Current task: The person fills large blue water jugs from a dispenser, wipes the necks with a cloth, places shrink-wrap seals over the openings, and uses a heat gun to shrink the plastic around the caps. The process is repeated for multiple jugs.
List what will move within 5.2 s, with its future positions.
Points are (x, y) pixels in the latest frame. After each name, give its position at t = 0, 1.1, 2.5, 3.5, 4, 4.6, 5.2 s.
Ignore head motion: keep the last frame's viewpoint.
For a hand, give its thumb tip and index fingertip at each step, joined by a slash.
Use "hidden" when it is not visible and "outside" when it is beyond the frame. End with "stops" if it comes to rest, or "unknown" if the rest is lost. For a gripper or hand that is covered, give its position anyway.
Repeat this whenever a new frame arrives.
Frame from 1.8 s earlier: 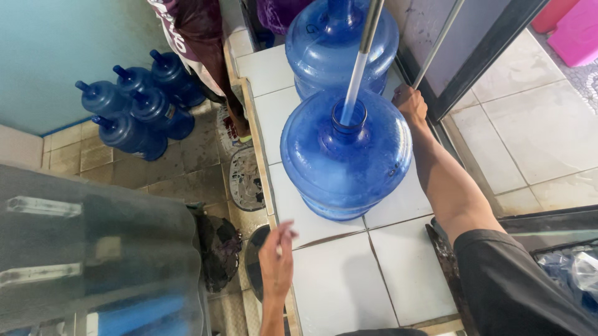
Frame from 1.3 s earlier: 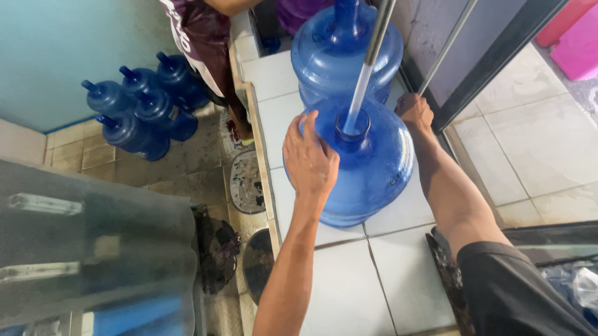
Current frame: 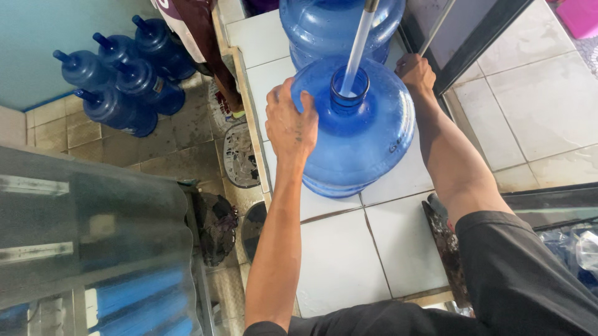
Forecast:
right hand: (396, 63)/(395, 60) (399, 67)/(398, 64) (403, 81)/(401, 73) (406, 80)/(402, 78) (409, 85)/(404, 83) (408, 85)/(404, 82) (405, 83)/(405, 77)

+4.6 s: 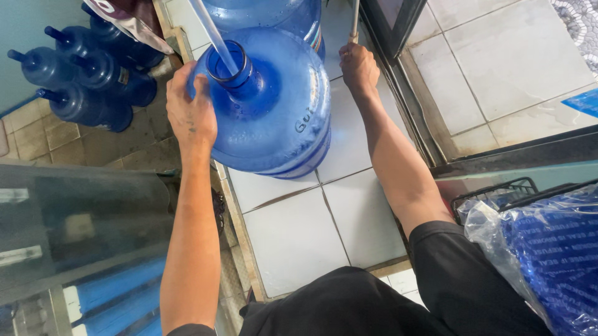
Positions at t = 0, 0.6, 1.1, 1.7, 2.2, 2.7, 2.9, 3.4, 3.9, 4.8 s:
right hand: (343, 52)/(338, 49) (339, 50)/(339, 44) (340, 51)/(335, 50) (329, 40)/(330, 38) (324, 43)/(334, 40) (324, 41)/(335, 41) (327, 39)/(336, 39) (325, 40)/(336, 39) (323, 41)/(339, 41) (321, 40)/(334, 42)

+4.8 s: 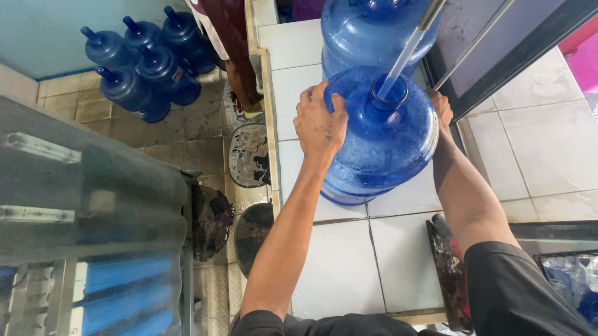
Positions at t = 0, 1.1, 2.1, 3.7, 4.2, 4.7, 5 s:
right hand: (414, 93)/(420, 98) (415, 97)/(424, 101) (410, 109)/(418, 108) (423, 109)/(427, 112) (421, 112)/(426, 113) (425, 118)/(421, 118) (421, 125)/(424, 128)

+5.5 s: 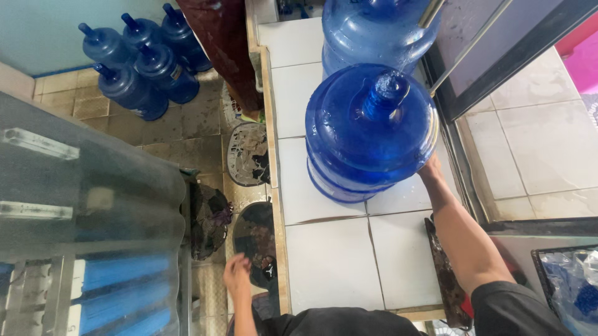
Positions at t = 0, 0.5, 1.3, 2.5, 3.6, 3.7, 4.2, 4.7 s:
large blue water jug: (370, 131) (368, 135) (365, 226) (362, 279) stops
large blue water jug: (378, 35) (378, 35) (378, 35) hidden (353, 142) (356, 140) (365, 132) (370, 126)
left hand: (242, 255)/(245, 252) (314, 127)/(322, 126) (315, 212)/(318, 197) unknown
right hand: (402, 137)/(411, 122) (387, 130)/(392, 117) (391, 221)/(397, 205) (373, 320)/(382, 306) (425, 244)/(420, 233) (425, 218)/(417, 209) (421, 101)/(417, 98) (410, 82)/(401, 72)

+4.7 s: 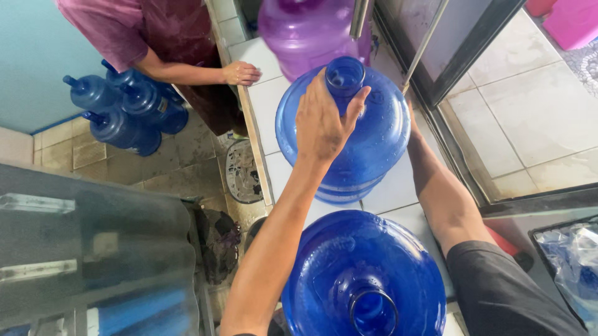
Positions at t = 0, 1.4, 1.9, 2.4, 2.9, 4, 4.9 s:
large blue water jug: (346, 131) (324, 167) stops
pale green wiping cloth: hidden hidden hidden hidden (373, 326) (382, 304) outside
left hand: (368, 92)/(328, 69) (314, 276)/(318, 248) (310, 283)/(319, 266) (308, 285)/(317, 269) (310, 290)/(318, 273) (305, 285)/(315, 274) outside
right hand: (377, 81)/(367, 72) outside unknown

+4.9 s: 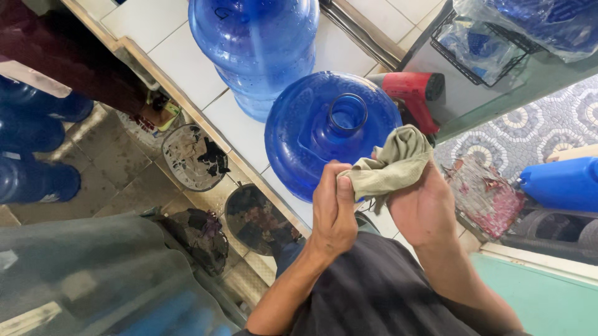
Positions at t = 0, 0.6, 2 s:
pale green wiping cloth: (391, 165) (372, 117) (356, 109)
left hand: (352, 177)/(355, 173) (350, 154)/(328, 136) (305, 166)/(309, 149)
right hand: (432, 144)/(405, 130) (392, 103)/(401, 79) (321, 71)/(318, 97)

